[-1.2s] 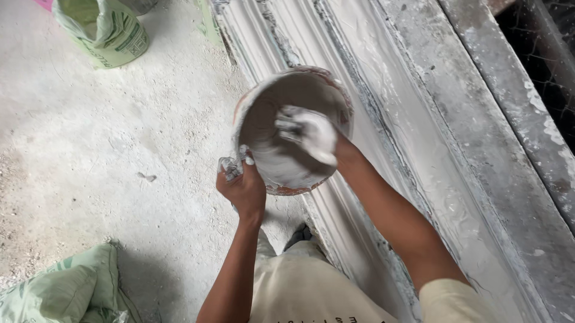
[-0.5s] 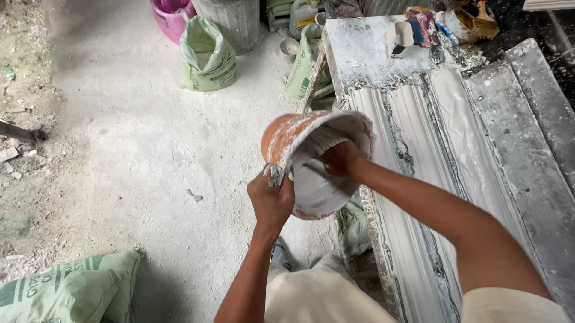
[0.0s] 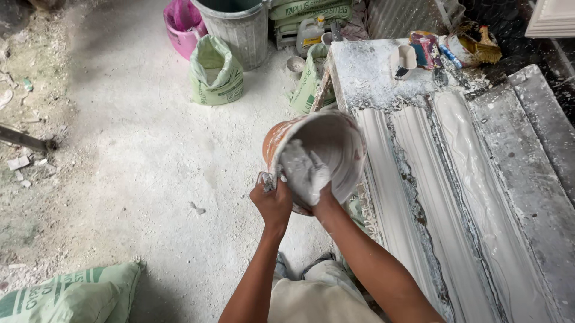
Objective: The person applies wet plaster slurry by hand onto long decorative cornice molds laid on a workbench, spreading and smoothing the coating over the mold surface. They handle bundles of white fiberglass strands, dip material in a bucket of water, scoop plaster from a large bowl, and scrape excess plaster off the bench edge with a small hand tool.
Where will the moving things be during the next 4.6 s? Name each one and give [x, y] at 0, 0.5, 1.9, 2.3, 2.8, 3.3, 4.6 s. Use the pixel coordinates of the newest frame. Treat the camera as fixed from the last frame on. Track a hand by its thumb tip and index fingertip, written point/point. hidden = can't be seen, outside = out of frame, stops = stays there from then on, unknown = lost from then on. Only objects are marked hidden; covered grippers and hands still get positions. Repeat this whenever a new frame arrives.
plaster-coated orange bowl: [315, 161] [364, 106] [375, 29] stops
red plastic scraper: [428, 52] [428, 52] [428, 52] [428, 52] [428, 52] [426, 53] [501, 47]
left hand: [280, 176]/[282, 180] [307, 128]/[305, 130] [333, 67]/[334, 72] [413, 104]/[406, 99] [424, 86]/[420, 76] [417, 82]/[415, 73] [451, 79]/[455, 72]
right hand: [310, 152]/[303, 150] [515, 125]/[518, 132] [471, 137]/[466, 137] [473, 146]/[466, 146] [472, 153]/[464, 154] [462, 183]/[458, 176] [492, 98]/[490, 90]

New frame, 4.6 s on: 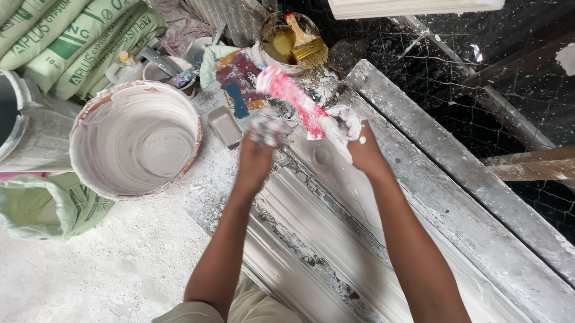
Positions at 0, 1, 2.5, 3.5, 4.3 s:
red plastic scraper: [293, 99] [264, 134] [295, 121] [304, 129] [310, 134]
left hand: [275, 132]/[275, 117] [273, 177]/[267, 159] [285, 150]/[282, 147] [292, 162]/[288, 152] [298, 164]/[291, 157]
right hand: [331, 130]/[323, 119] [313, 161]/[314, 150] [322, 131]/[322, 125] [322, 141]/[316, 120] [324, 148]/[326, 142]

